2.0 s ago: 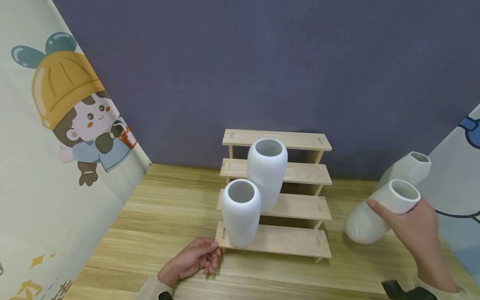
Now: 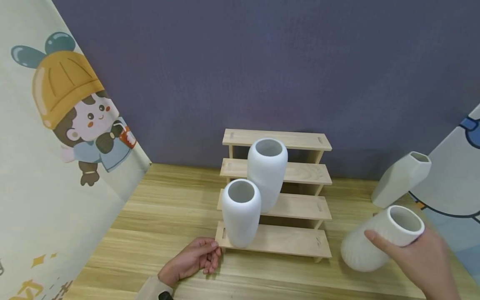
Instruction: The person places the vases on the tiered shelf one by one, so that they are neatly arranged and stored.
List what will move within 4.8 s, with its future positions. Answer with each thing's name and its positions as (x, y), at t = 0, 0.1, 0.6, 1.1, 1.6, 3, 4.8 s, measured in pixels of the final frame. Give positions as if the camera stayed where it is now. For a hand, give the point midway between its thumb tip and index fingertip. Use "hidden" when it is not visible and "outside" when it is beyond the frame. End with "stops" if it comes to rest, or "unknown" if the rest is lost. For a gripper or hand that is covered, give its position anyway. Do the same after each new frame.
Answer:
tall tapered white textured vase: (381, 238) (381, 240) (381, 247) (380, 253) (374, 258) (350, 257) (346, 225)
right hand: (386, 228) (383, 229) (377, 235) (374, 241) (367, 246) (344, 247) (341, 215)

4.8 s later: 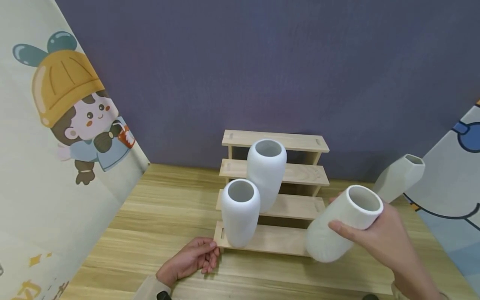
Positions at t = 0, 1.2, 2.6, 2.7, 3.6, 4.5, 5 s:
tall tapered white textured vase: (343, 224) (342, 200) (337, 172) (336, 169) (326, 173) (315, 165) (312, 151)
right hand: (339, 215) (340, 188) (339, 155) (338, 153) (327, 153) (316, 145) (312, 133)

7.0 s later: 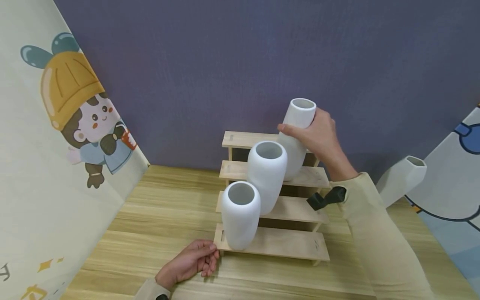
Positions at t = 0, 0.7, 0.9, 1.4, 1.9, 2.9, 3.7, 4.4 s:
tall tapered white textured vase: (295, 138) (292, 138) (293, 138) (293, 126) (295, 120) stops
left hand: (217, 254) (217, 254) (218, 253) (230, 241) (231, 243) (218, 252) (227, 244) (240, 232)
right hand: (291, 120) (287, 120) (287, 119) (291, 108) (299, 110) (315, 131) (336, 136) (353, 129)

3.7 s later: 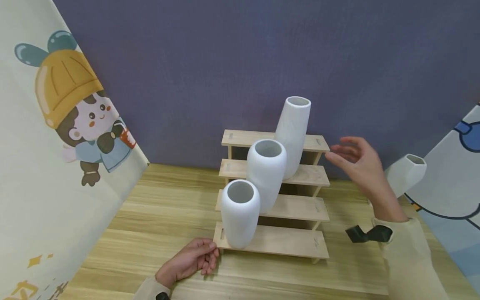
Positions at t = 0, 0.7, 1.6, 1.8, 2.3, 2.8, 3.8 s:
left hand: (217, 252) (231, 241) stops
right hand: (337, 147) (356, 140) (372, 150) (376, 153) (386, 161) (398, 167) (412, 169)

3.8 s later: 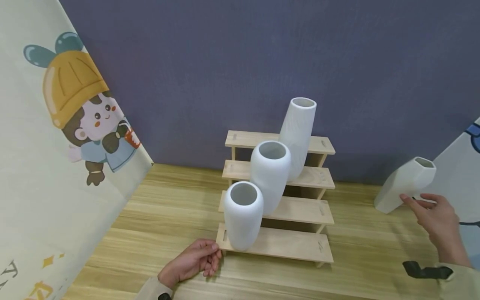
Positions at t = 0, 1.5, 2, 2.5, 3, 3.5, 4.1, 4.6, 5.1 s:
white faceted vase with pentagonal mouth: (404, 184) (404, 184) (402, 183) (401, 182) (400, 181) (398, 179) (398, 180) (399, 209) (396, 213)
left hand: (220, 255) (220, 255) (220, 254) (220, 254) (220, 254) (220, 253) (220, 254) (211, 261) (211, 262)
right hand: (424, 197) (427, 184) (422, 183) (420, 179) (418, 175) (417, 175) (417, 175) (425, 192) (423, 194)

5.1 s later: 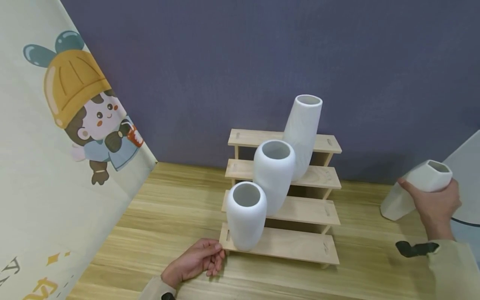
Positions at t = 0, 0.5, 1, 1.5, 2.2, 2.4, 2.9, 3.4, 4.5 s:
white faceted vase with pentagonal mouth: (415, 190) (415, 193) (417, 196) (419, 199) (419, 203) (420, 205) (419, 207) (418, 211) (414, 218)
right hand: (429, 178) (430, 181) (431, 184) (431, 187) (432, 193) (430, 194) (431, 197) (428, 200) (420, 211)

